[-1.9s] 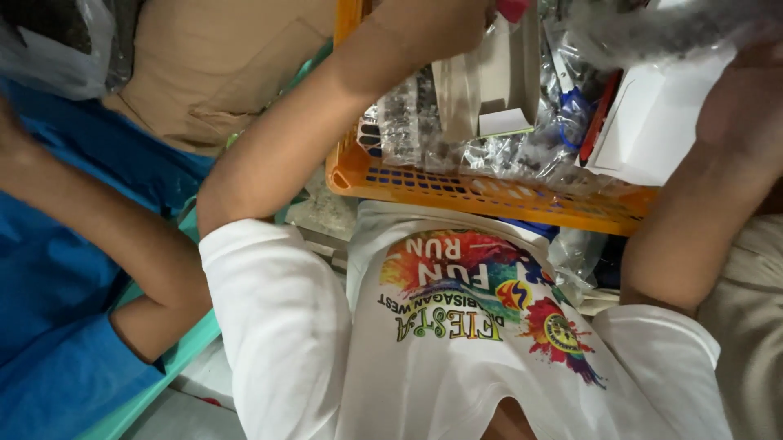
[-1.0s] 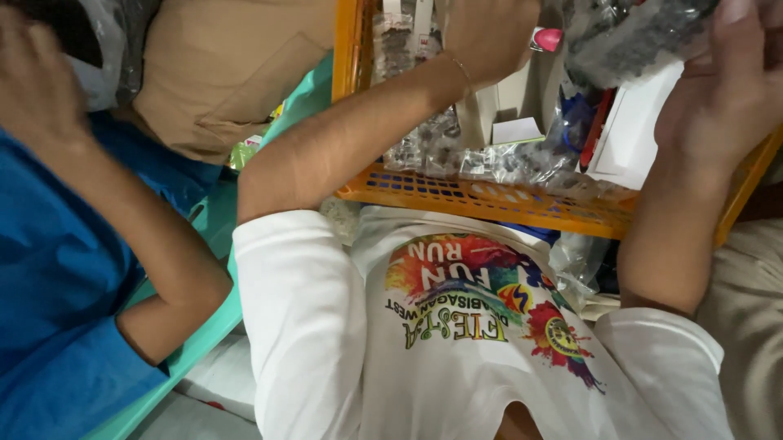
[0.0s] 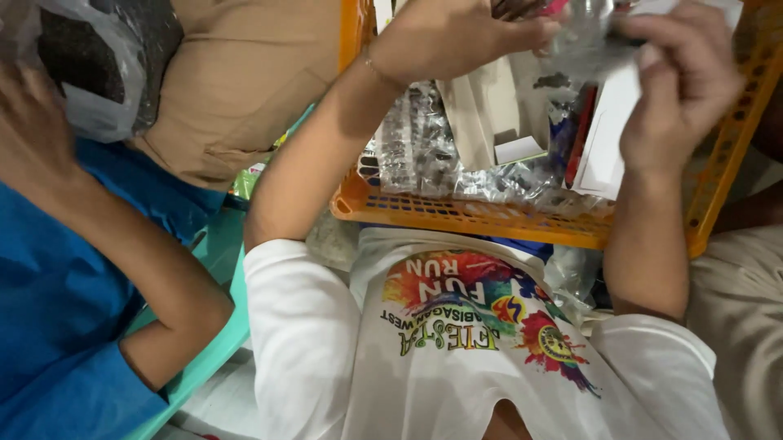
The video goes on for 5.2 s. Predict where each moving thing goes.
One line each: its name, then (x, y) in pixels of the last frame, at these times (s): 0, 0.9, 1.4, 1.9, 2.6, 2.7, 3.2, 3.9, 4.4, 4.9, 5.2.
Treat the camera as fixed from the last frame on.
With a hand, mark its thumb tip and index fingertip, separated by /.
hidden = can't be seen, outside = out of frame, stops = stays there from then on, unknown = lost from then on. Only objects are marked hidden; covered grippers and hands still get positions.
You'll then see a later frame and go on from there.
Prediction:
pink and metal stapler: (538, 9) (544, 72) (536, 52) (518, 36) (501, 86) (502, 90) (498, 69) (498, 36) (512, 62) (508, 32) (511, 35)
red, black and white card strip with plastic sachets: (593, 43) (612, 44) (603, 47) (608, 52) (612, 47) (610, 49) (614, 47) (582, 43) (583, 48) (576, 46) (572, 53)
left hand: (562, 26)/(533, 23) (564, 28)/(613, 6) (567, 19)/outside (528, 52)/(521, 21) (489, 76)/(475, 77) (489, 75)/(475, 75) (466, 57)/(467, 76) (550, 51)/(553, 17) (551, 57)/(554, 46) (554, 45)/(556, 12) (558, 43)/(547, 39)
right hand: (646, 47)/(628, 23) (637, 45)/(625, 43) (650, 46)/(636, 23) (660, 28)/(666, 25) (663, 25)/(653, 18) (662, 30)/(653, 15) (669, 23)/(663, 4) (580, 53)/(589, 51) (582, 58)/(588, 48) (575, 64)/(647, 53) (590, 68)/(614, 39)

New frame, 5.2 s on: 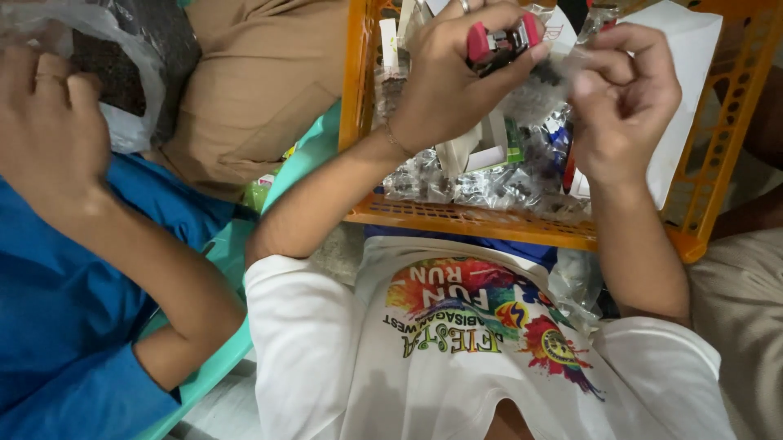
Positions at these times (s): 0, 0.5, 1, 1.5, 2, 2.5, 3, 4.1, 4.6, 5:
pink and metal stapler: (503, 42) (504, 45) (501, 43) (505, 46) (501, 50) (502, 52) (500, 43) (527, 82) stops
left hand: (545, 47)/(536, 45) (554, 56)/(520, 64) (546, 52)/(483, 74) (546, 60)/(484, 83) (544, 61)/(488, 85) (547, 66)/(496, 88) (519, 73)/(498, 51) (548, 104)/(529, 62) (551, 105)/(522, 61) (550, 92)/(520, 60)
right hand: (579, 73)/(599, 47) (594, 51)/(589, 58) (600, 55)/(597, 60) (603, 60)/(597, 57) (621, 50)/(612, 60) (600, 56)/(598, 66) (600, 65)/(599, 71) (575, 72)/(582, 71) (574, 72)/(582, 73) (579, 73)/(591, 55)

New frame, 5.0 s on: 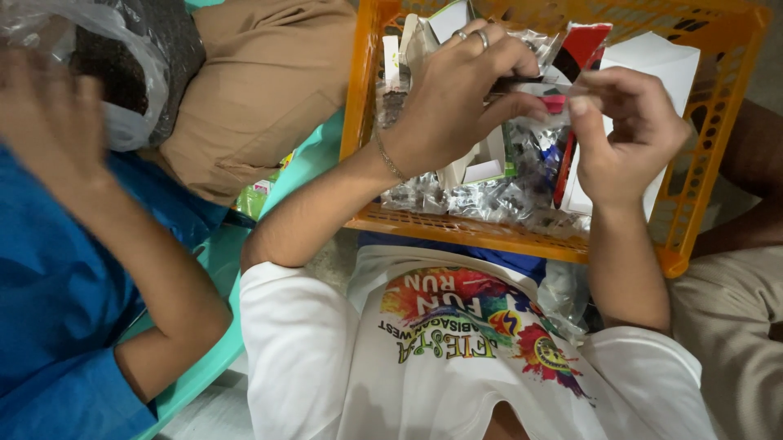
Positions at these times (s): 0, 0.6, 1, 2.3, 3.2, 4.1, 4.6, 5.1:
pink and metal stapler: (531, 93) (533, 99) (529, 100) (540, 101) (543, 51) (529, 62) (480, 96) (454, 80)
red, black and white card strip with plastic sachets: (568, 79) (577, 91) (581, 92) (575, 96) (594, 90) (513, 169) (508, 195) (504, 180)
left hand: (551, 108)/(524, 77) (554, 126)/(538, 76) (536, 128)/(548, 68) (552, 106)/(546, 79) (514, 60)/(554, 12) (512, 58)/(547, 46) (469, 14)/(506, 37) outside/(441, 7)
right hand: (578, 91)/(589, 76) (567, 95)/(591, 83) (585, 92)/(618, 78) (554, 129)/(588, 59) (594, 90)/(643, 60) (538, 142)/(523, 139) (511, 161)/(516, 160) (514, 184)/(524, 175)

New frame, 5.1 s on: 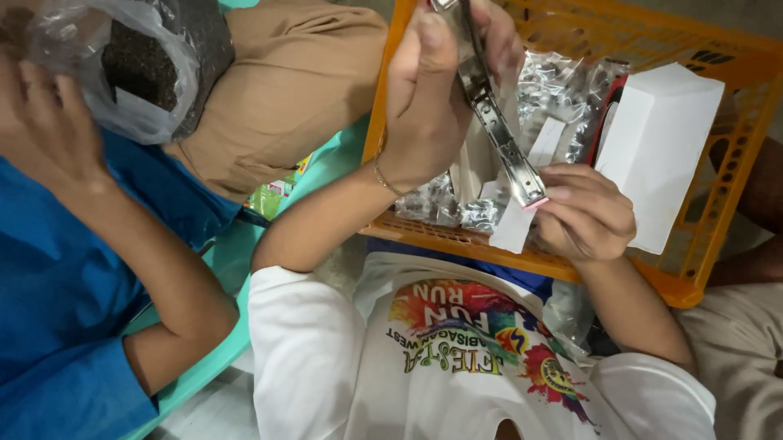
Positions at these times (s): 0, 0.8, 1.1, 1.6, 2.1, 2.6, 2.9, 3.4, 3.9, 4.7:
pink and metal stapler: (486, 104) (463, 87) (472, 94) (465, 78) (566, 113) (616, 176) (708, 169) (691, 165) (674, 165) (651, 170)
red, black and white card strip with plastic sachets: (524, 202) (504, 176) (505, 174) (513, 184) (587, 176) (615, 212) (608, 242) (590, 242) (595, 220) (595, 224)
left hand: (432, 27)/(485, 38) (417, 25)/(474, 62) (414, 23)/(473, 61) outside/(387, 29) (441, 85)/(483, 73) (577, 163)/(580, 153) (718, 177)/(740, 176) (686, 197)/(725, 188) (687, 157)/(702, 163) (687, 157)/(703, 171)
right hand: (533, 206)/(543, 198) (508, 176)/(507, 171) (507, 169)/(504, 170) (516, 184)/(514, 179) (582, 151)/(590, 163) (624, 188)/(618, 197) (608, 207)/(634, 186) (616, 201)/(627, 157) (610, 176)/(603, 192) (614, 176)/(612, 190)

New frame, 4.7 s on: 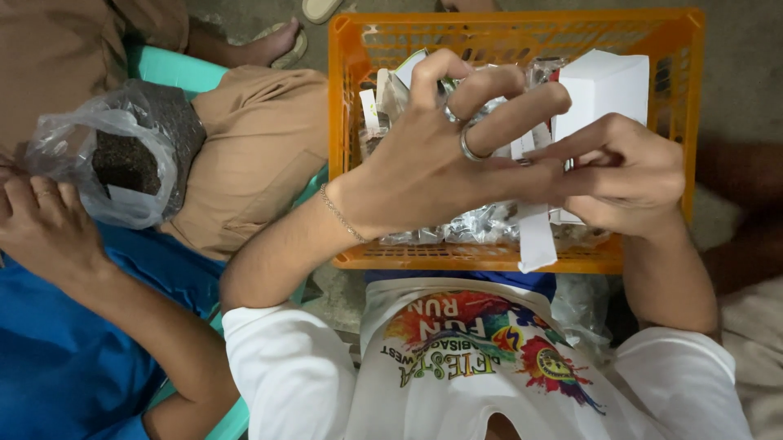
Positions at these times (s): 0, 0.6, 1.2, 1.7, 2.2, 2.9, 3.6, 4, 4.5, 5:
pink and metal stapler: (557, 164) (563, 176) (532, 184) (525, 108) (487, 70) outside outside outside outside outside
red, black and white card strip with plastic sachets: (533, 220) (552, 215) (594, 203) (640, 127) (569, 90) (575, 97) (592, 127) (593, 131) (585, 135) (585, 135)
left hand: (571, 150)/(583, 160) (514, 136)/(568, 146) (490, 201)/(520, 169) (485, 134)/(519, 95) (487, 94)/(506, 76) outside outside outside outside outside
right hand: (537, 173)/(540, 186) (541, 195)/(560, 190) (583, 188)/(603, 175) (732, 105)/(715, 29) (584, 71)/(593, 61) (598, 79)/(600, 70) (611, 113)/(626, 113) (613, 117)/(626, 119) (607, 120)/(621, 122) (604, 118)/(619, 123)

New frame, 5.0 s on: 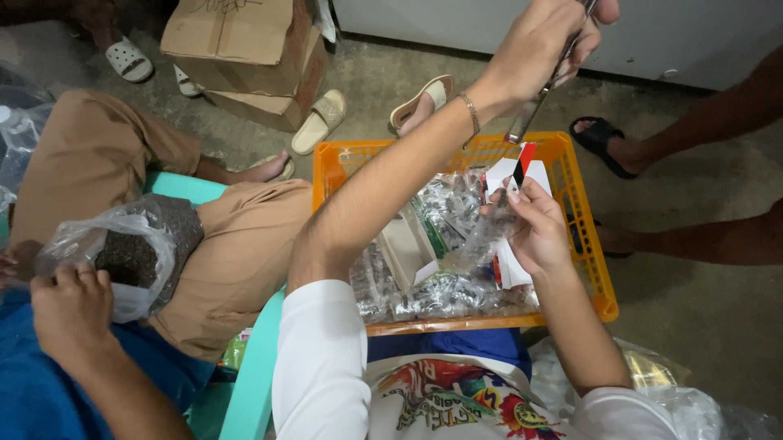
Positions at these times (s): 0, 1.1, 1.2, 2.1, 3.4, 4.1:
pink and metal stapler: (557, 67) (571, 70) (568, 70) (585, 45) (610, 13) (631, 6)
left hand: (582, 8)/(606, 23) (597, 25)/outside (598, 13)/(643, 3) outside/(618, 38) (593, 27)/(625, 43) (620, 4)/(626, 37)

